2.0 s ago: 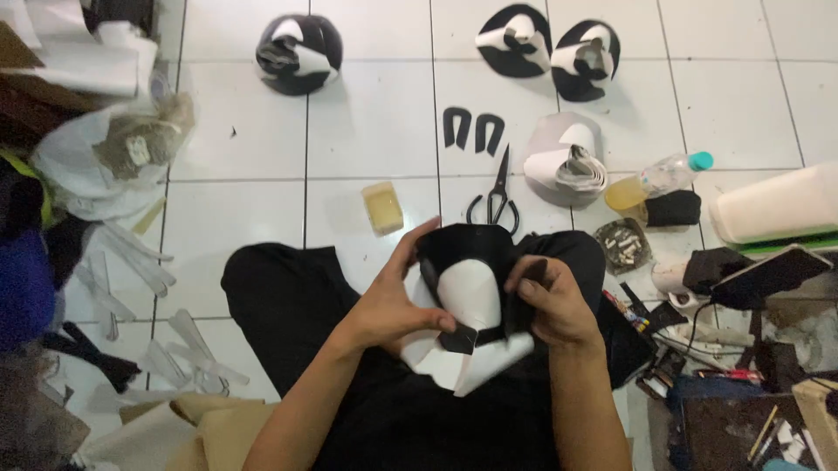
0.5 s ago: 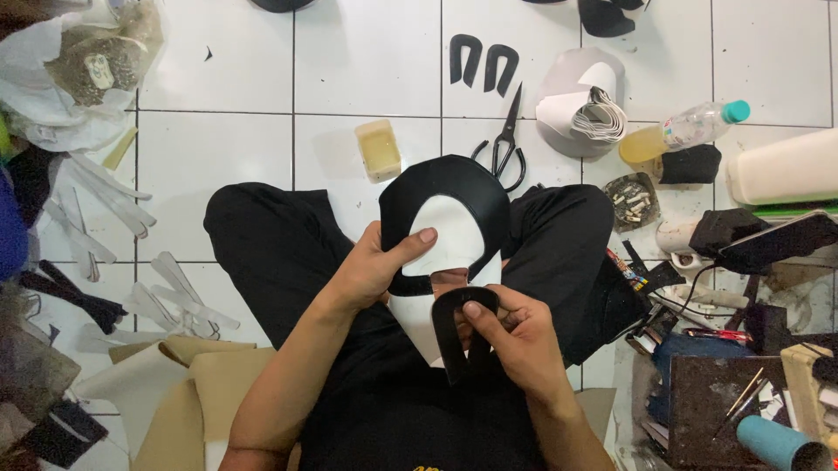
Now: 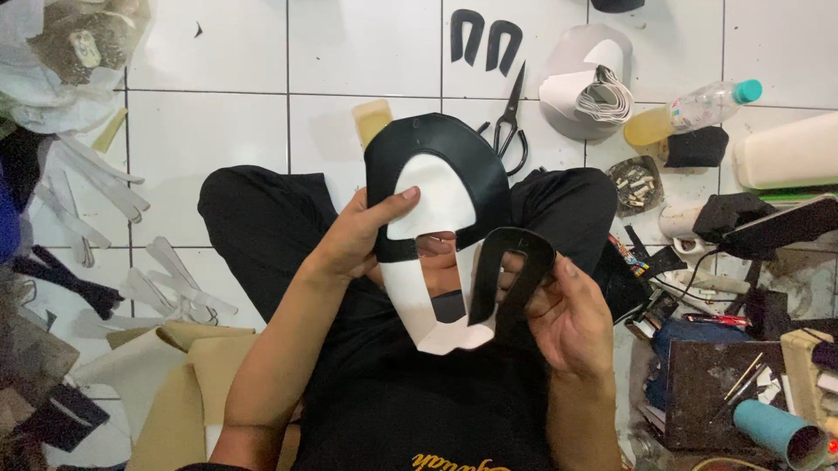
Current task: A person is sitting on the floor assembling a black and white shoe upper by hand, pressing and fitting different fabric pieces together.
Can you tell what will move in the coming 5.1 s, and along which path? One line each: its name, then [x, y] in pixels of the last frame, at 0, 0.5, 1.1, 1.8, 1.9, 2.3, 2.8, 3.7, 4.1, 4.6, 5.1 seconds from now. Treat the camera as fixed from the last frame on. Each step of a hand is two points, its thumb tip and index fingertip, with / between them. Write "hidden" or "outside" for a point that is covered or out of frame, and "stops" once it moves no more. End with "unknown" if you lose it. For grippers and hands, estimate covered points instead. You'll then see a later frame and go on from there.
black and white shoe upper: [436, 229] [433, 228] [488, 157] outside outside stops
black and white shoe upper: outside outside outside outside outside outside [561, 136] [457, 281] [405, 212] [444, 231] [471, 246]
black U-shaped leather piece: [509, 277] [498, 277] [543, 208] [509, 192] [501, 191] [505, 197] [622, 223] [514, 296] [547, 301] [485, 321] [478, 318]
left hand: [419, 193]/[428, 190] [419, 194]/[430, 211] [438, 113]/[469, 122] outside outside outside [506, 207]/[505, 209] [456, 261]/[449, 249] [416, 200]/[431, 220] [437, 203]/[444, 212] [465, 250]/[409, 267]
right hand: [565, 269]/[529, 254] [530, 271]/[504, 252] [539, 185]/[535, 186] [518, 172]/[511, 166] [510, 173]/[504, 168] [506, 175]/[502, 180] [636, 193]/[626, 196] [503, 284]/[501, 280] [554, 274]/[542, 279] [494, 296]/[491, 298] [486, 294]/[481, 310]

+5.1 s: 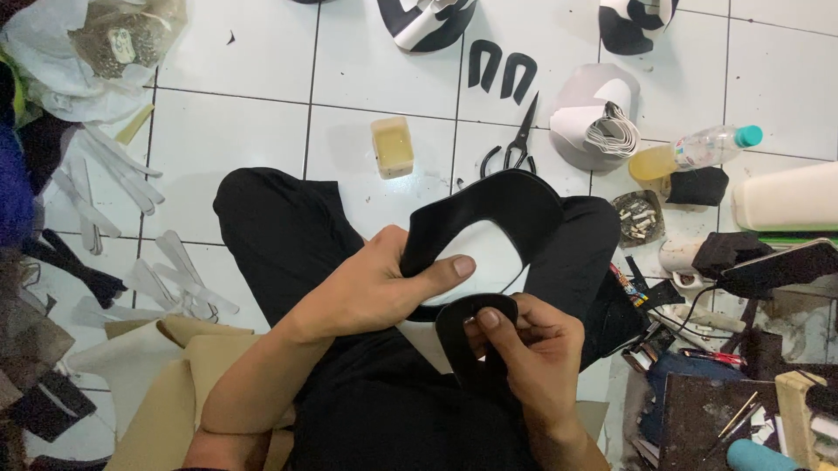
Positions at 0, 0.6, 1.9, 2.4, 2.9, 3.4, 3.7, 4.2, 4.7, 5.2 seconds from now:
black and white shoe upper: [474, 262] [479, 264] [494, 266] [482, 275] [460, 286] [483, 280] [488, 276] [473, 286] stops
black U-shaped leather piece: [474, 335] [484, 345] [515, 312] [540, 311] [536, 309] [532, 326] [527, 322] [523, 306] [506, 320] [495, 326]
left hand: [467, 266]/[411, 278] [471, 277]/[415, 292] [319, 242]/[459, 295] [441, 294]/[454, 272] [449, 282]/[460, 253] [454, 321]/[474, 271] [466, 314]/[453, 307] [472, 313]/[472, 293] [469, 331]/[472, 297] [465, 340]/[464, 316]
right hand: [484, 311]/[478, 327] [496, 322]/[494, 339] [489, 313]/[492, 304] [519, 332]/[530, 300] [487, 310]/[503, 297] [494, 318]/[498, 309] [492, 320]/[498, 309] [494, 309]/[509, 304] [497, 321]/[510, 308] [514, 319]/[541, 332]

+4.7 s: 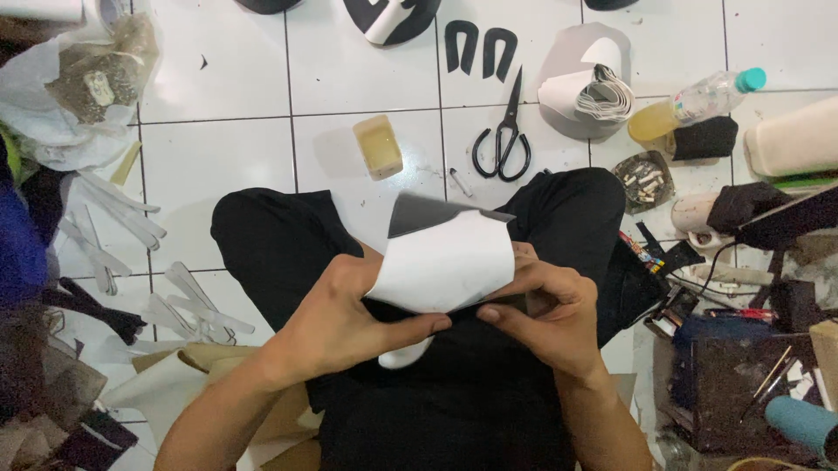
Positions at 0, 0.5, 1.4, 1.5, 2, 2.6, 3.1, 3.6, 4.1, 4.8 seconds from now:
black and white shoe upper: [439, 277] [436, 285] [432, 288] [435, 290] [444, 279] [434, 272] [435, 271] [440, 273] [429, 281] [415, 236]
black U-shaped leather piece: [487, 307] [478, 314] [468, 312] [474, 305] [484, 278] [467, 252] [475, 258] [475, 286] [466, 301] [455, 251]
left hand: [445, 326]/[444, 291] [443, 335]/[439, 311] [428, 320]/[437, 290] [437, 317]/[435, 282] [453, 297]/[443, 272] [448, 286]/[441, 277] [435, 289]/[424, 270] [446, 303]/[435, 284] [433, 313]/[423, 277] [408, 240]/[414, 282]
right hand: [479, 310]/[490, 295] [496, 306]/[525, 315] [499, 277]/[494, 285] [489, 304]/[473, 264] [448, 291]/[458, 252] [443, 305]/[447, 278] [435, 293]/[444, 280] [457, 293]/[464, 287] [498, 275]/[473, 286] [434, 278]/[452, 249]

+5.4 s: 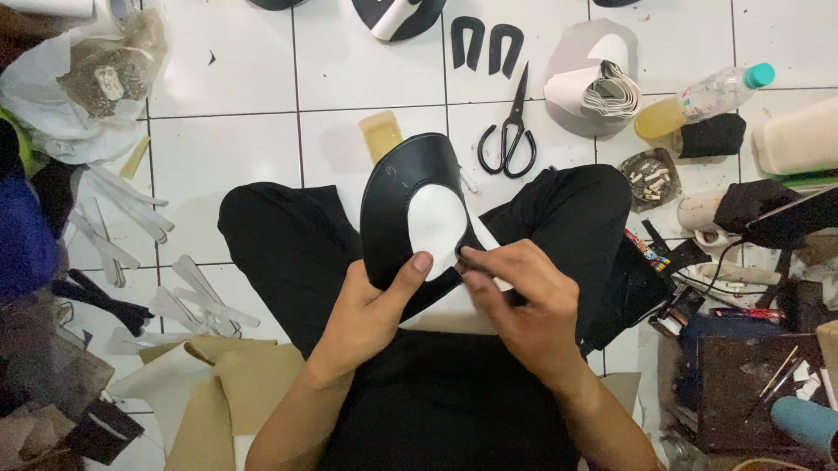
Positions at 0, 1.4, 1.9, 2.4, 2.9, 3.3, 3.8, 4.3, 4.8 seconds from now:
black and white shoe upper: [426, 233] [436, 223] [433, 228] [433, 228] [433, 222] [429, 222] [425, 208] [417, 202] [413, 193]
black U-shaped leather piece: [482, 268] [475, 284] [476, 288] [469, 280] [462, 273] [458, 268] [458, 257] [453, 251] [454, 235]
left hand: [422, 254]/[413, 293] [440, 226]/[408, 275] [439, 229]/[397, 270] [456, 244]/[435, 244] [439, 243]/[425, 251] [450, 238]/[439, 227] [443, 237]/[432, 228] [445, 238]/[430, 224] [443, 229]/[428, 226]
right hand: [464, 270]/[463, 254] [455, 252]/[468, 248] [452, 252]/[467, 248] [455, 242]/[468, 240] [452, 241]/[462, 237] [452, 235]/[459, 233] [453, 255]/[459, 240] [453, 271]/[455, 255] [465, 257]/[470, 252]

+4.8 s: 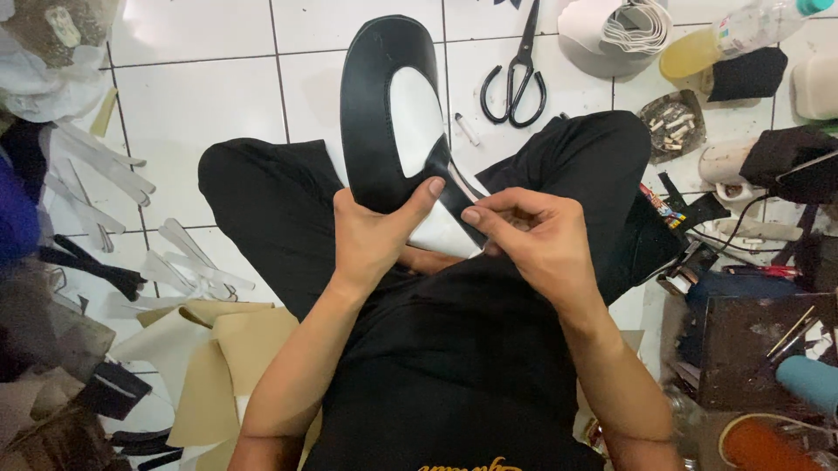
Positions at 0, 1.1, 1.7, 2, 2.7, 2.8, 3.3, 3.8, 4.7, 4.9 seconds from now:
black and white shoe upper: [406, 141] [404, 152] [404, 161] [406, 161] [404, 168] [401, 172] [420, 179] [425, 250] [469, 213] [476, 199]
black U-shaped leather piece: [454, 190] [452, 197] [453, 200] [454, 198] [451, 209] [449, 210] [445, 225] [461, 231] [440, 202] [444, 198]
left hand: [441, 182]/[425, 180] [430, 190]/[423, 189] [428, 186]/[423, 195] [431, 185]/[424, 192] [431, 186]/[422, 193] [418, 183]/[414, 195] [421, 201]/[431, 227] [400, 235]/[422, 228] [456, 223]/[443, 207] [467, 219]/[455, 221]
right hand: [467, 214]/[472, 209] [469, 224]/[472, 218] [475, 228]/[475, 224] [477, 230]/[477, 230] [478, 240]/[477, 257] [476, 245]/[476, 260] [440, 238]/[450, 246] [457, 301]/[463, 279] [476, 229]/[479, 215] [454, 240]/[473, 212]

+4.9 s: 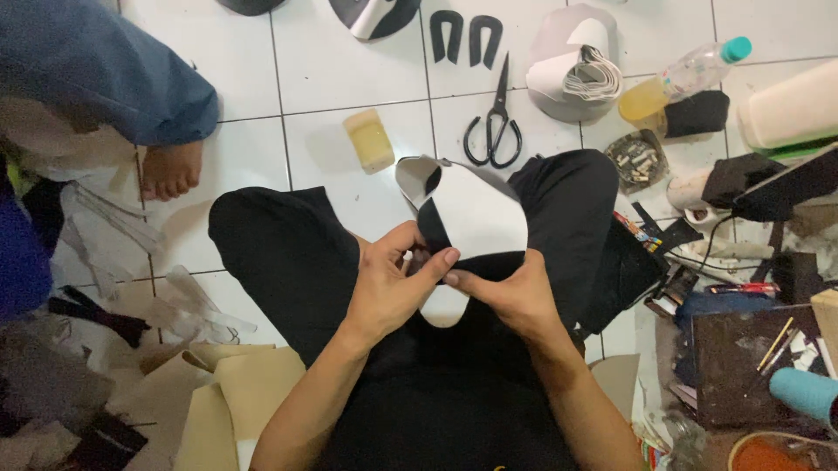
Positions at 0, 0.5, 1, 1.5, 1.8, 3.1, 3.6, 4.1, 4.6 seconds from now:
black and white shoe upper: [462, 235] [453, 257] [451, 253] [459, 259] [456, 233] [457, 220] [441, 213] [439, 246] [471, 219]
black U-shaped leather piece: [435, 235] [424, 265] [422, 273] [419, 274] [416, 240] [421, 210] [415, 218] [398, 229] [430, 235]
left hand: [455, 253]/[445, 255] [436, 245]/[431, 251] [428, 234]/[429, 245] [420, 240]/[419, 253] [442, 258]/[433, 253] [453, 237]/[450, 229] [448, 253]/[425, 252] [436, 263]/[414, 257] [451, 252]/[440, 254]
right hand: [445, 272]/[461, 247] [441, 309]/[459, 257] [448, 307]/[458, 261] [446, 267]/[465, 263] [448, 226]/[474, 199] [457, 226]/[474, 183] [454, 236]/[465, 215] [474, 223]/[446, 197] [462, 226]/[482, 208]

